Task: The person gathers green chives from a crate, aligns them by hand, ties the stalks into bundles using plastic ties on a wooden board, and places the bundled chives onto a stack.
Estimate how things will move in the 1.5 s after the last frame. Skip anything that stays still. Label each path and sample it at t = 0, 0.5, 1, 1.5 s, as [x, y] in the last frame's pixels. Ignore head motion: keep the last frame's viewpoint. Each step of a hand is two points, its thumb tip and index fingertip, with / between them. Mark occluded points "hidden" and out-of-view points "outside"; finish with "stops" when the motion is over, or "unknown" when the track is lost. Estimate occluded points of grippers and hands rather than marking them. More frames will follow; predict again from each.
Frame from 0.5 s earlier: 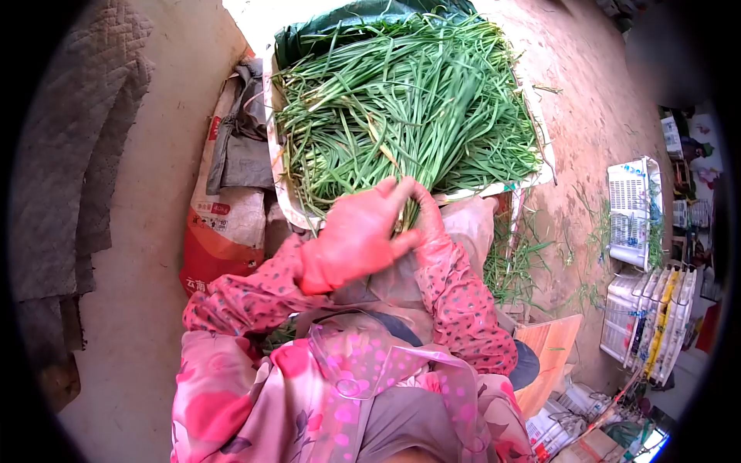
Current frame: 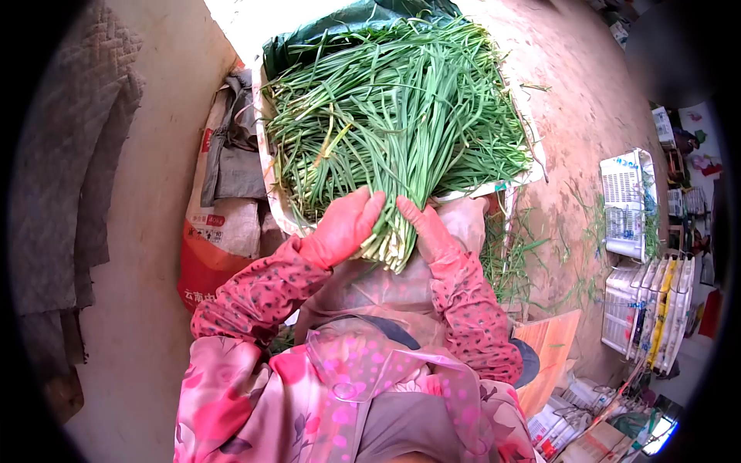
bunch of green chives: [415, 156] [425, 163] [535, 259] [585, 271]
left hand: [380, 196]/[370, 205] [363, 110]/[353, 107] [439, 251]/[442, 252] [573, 300]/[575, 282]
right hand: [397, 198]/[389, 189] [431, 209]/[398, 204] [543, 320]/[498, 281] [530, 323]/[546, 295]

